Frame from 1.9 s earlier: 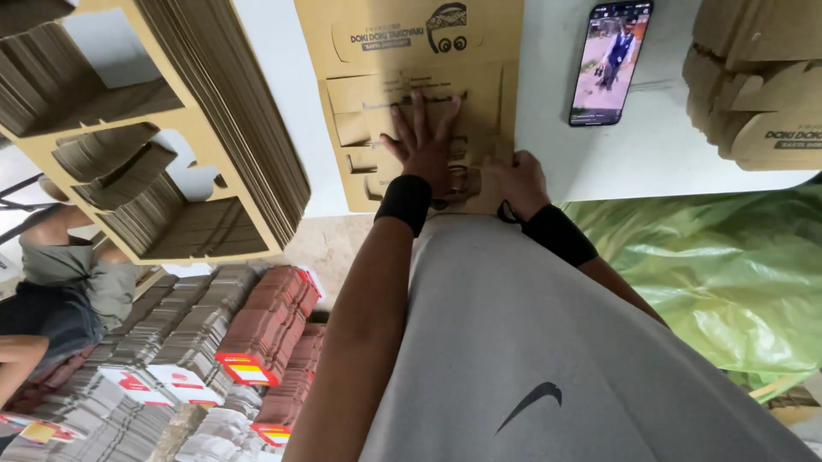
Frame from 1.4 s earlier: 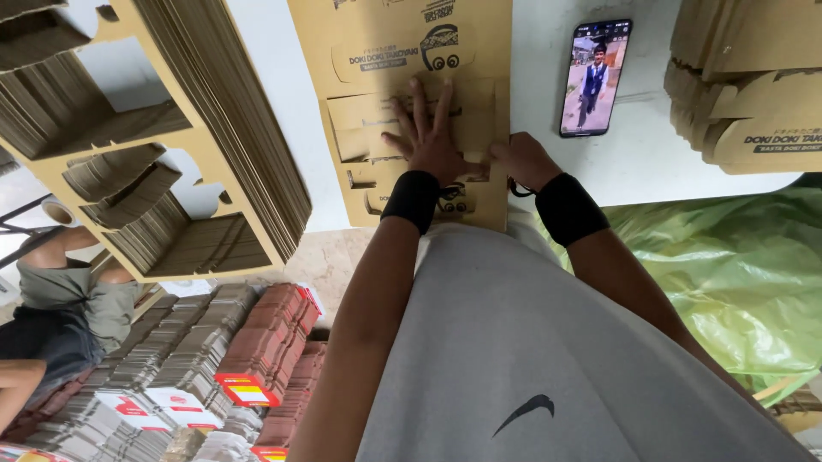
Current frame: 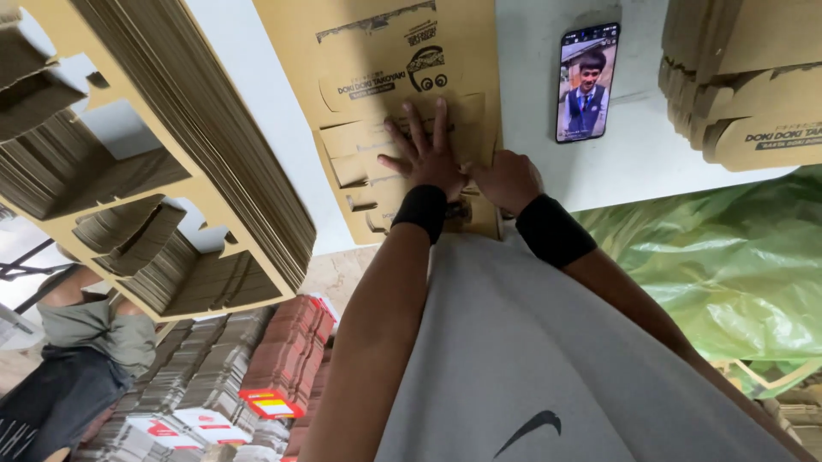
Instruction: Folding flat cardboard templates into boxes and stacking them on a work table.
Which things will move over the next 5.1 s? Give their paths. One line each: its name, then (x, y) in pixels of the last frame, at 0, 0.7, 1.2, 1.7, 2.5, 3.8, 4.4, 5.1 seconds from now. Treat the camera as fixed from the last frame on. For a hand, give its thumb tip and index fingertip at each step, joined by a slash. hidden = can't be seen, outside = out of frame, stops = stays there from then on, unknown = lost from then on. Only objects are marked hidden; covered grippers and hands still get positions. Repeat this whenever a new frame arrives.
printed brown takoyaki box blanks: (408, 167) (408, 166) (412, 167) (410, 177) (398, 165) (414, 168) (386, 176) (429, 162)
left hand: (470, 171)/(439, 101) (472, 171)/(439, 100) (469, 174)/(440, 100) (448, 132)/(387, 72) (458, 109)/(394, 43) (440, 130)/(362, 97) (430, 115)/(347, 109) (452, 119)/(346, 91)
right hand: (477, 156)/(484, 178) (495, 135)/(491, 170) (500, 138)/(493, 157) (484, 78)/(508, 110) (459, 80)/(463, 78) (488, 81)/(486, 91) (442, 151)/(461, 133) (495, 138)/(507, 137)

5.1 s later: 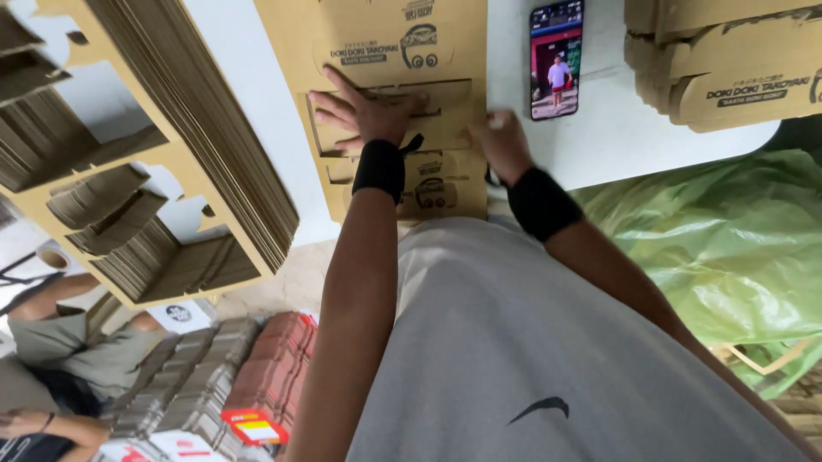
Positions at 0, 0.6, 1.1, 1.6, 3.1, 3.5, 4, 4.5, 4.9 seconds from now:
large die-cut brown cardboard sheets: (388, 74) (380, 86) (363, 109) (372, 83) (378, 75) (378, 69) (383, 71) (372, 121) (395, 115)
printed brown takoyaki box blanks: (405, 144) (391, 148) (380, 152) (393, 141) (395, 134) (396, 126) (407, 132) (412, 135) (441, 164)
left hand: (426, 102)/(322, 73) (421, 248)/(421, 207) (411, 219)/(409, 211) (414, 221)/(408, 218) (417, 212)/(409, 184) (416, 208)/(410, 179) (416, 199)/(418, 178) (383, 166)/(378, 169) (396, 158)/(383, 139)
right hand: (467, 117)/(480, 119) (466, 188)/(472, 185) (446, 210)/(446, 206) (416, 204)/(424, 195) (426, 185)/(460, 183) (437, 172)/(446, 169) (429, 175)/(436, 175) (424, 179)/(439, 174) (467, 208)/(481, 201)

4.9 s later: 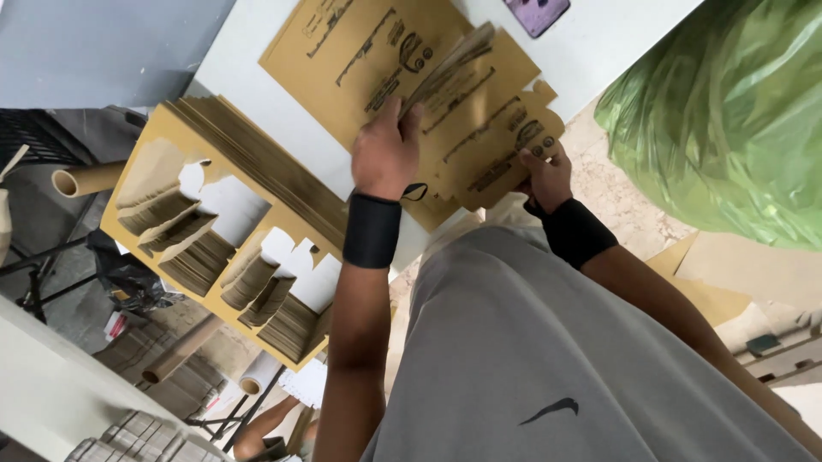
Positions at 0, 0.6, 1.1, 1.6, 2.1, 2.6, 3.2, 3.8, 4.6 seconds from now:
large die-cut brown cardboard sheets: (398, 80) (385, 80) (390, 88) (394, 91) (397, 42) (408, 109) (461, 102) (428, 138) (408, 96)
printed brown takoyaki box blanks: (478, 128) outside outside outside stops
left hand: (415, 110)/(402, 108) (478, 162)/(469, 161) (494, 188)/(489, 188) (494, 185)/(489, 183) (410, 89)/(408, 93) outside/(281, 44) (397, 369)/(328, 28) outside/(183, 140) (300, 89)/(313, 75)
right hand: (519, 146)/(531, 135) outside outside outside (659, 98)/(655, 106) (568, 134)/(572, 129) (584, 103)/(603, 50) (522, 91)/(508, 72) (489, 103)/(498, 113)

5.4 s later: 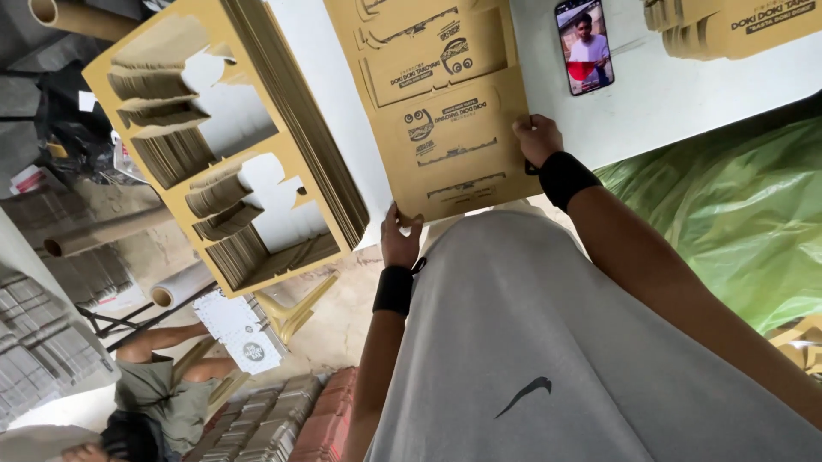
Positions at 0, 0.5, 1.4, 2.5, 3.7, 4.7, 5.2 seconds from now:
left hand: (420, 219)/(394, 204) (421, 227)/(396, 203) (420, 226)/(397, 209) (414, 221)/(403, 211) (413, 181)/(397, 159) stops

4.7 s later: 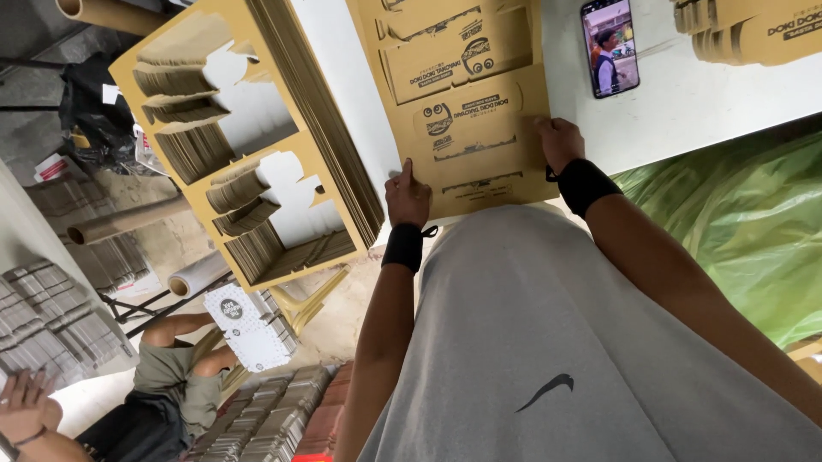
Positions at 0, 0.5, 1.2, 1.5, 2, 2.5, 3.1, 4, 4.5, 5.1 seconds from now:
large die-cut brown cardboard sheets: (465, 87) (467, 90) (465, 90) (464, 95) (465, 100) (459, 105) (464, 106) (457, 106) (465, 112) (465, 107)
left hand: (426, 187)/(408, 160) (428, 188)/(411, 164) (426, 183)/(407, 163) (423, 173)/(413, 167) (428, 186)/(410, 174) (424, 190)/(403, 178) (433, 206)/(417, 195) (427, 200)/(415, 200) (430, 212)/(416, 208) (431, 208)/(418, 207)
right hand: (539, 119)/(545, 125) (543, 126)/(542, 130) (540, 126)/(541, 130) (540, 123)/(542, 131) (555, 120)/(559, 128) (494, 48)/(492, 50) (448, 199)/(468, 213) (426, 196)/(436, 199) (469, 220)/(472, 218) (472, 219)/(474, 218)

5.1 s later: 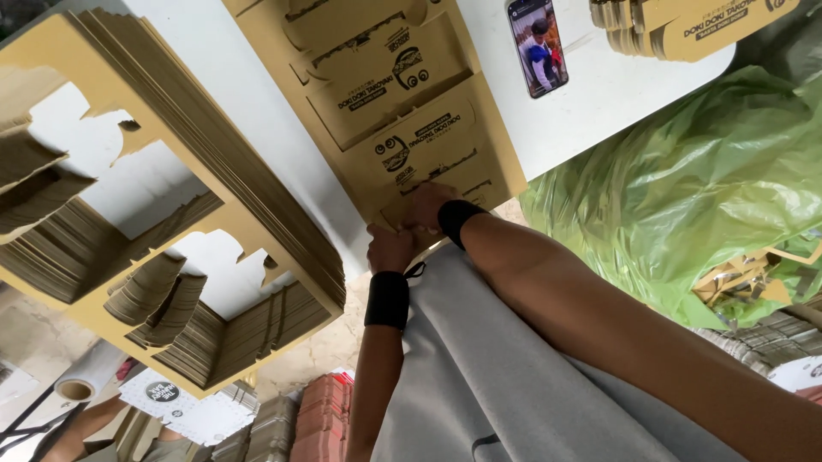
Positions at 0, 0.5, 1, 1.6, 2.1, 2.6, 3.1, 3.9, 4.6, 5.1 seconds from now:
large die-cut brown cardboard sheets: (406, 113) (410, 112) (411, 115) (414, 118) (416, 128) (418, 131) (412, 118) (413, 108) (406, 114) (409, 122)
left hand: (399, 232)/(381, 231) (408, 227)/(387, 231) (403, 251)/(403, 245) (412, 250)/(421, 233) (418, 248)/(434, 243) (419, 250)/(437, 246) (408, 241)/(390, 244) (412, 243)/(394, 240) (408, 236)/(385, 247) (514, 200)/(500, 145)
right hand: (436, 227)/(437, 226) (436, 224)/(437, 223) (411, 222)/(429, 229) (451, 224)/(474, 223) (449, 229)/(471, 225) (447, 230)/(469, 229) (452, 223)/(467, 224) (539, 179)/(540, 195) (518, 187)/(511, 202) (514, 186)/(502, 204)

